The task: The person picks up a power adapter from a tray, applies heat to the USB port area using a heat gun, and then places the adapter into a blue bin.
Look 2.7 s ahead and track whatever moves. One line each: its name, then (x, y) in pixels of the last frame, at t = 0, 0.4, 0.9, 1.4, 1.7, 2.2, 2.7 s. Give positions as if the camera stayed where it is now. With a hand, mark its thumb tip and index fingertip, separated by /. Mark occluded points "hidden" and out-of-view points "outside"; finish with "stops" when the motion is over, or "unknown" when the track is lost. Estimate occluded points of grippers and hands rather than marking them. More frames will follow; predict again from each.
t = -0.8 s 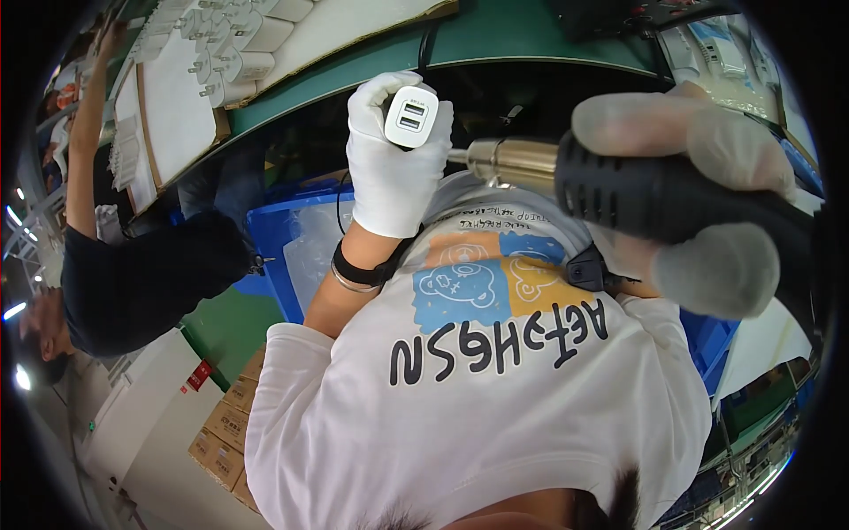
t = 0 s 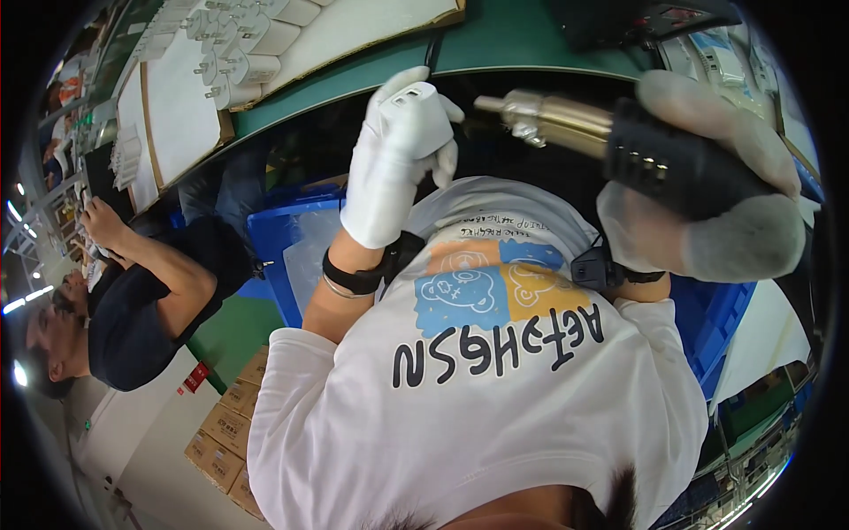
white USB power adapter: (419, 119) (430, 117) (421, 117) (227, 108) (128, 71) hidden hidden
black heat gun with metal nozzle: (657, 156) (671, 167) (639, 173) (732, 170) (719, 171) (732, 177) (726, 174)
left hand: (426, 108)/(422, 81) (375, 83)/(457, 80) (450, 141)/(401, 77) (259, 111)/(206, 83) (138, 71)/(124, 64) (156, 63)/(140, 53) (224, 80)/(195, 59)
right hand: (574, 212)/(610, 89) (619, 248)/(672, 99) (688, 258)/(680, 95) (799, 219)/(763, 148) (793, 233)/(742, 140) (797, 240)/(746, 141) (796, 232)/(749, 128)

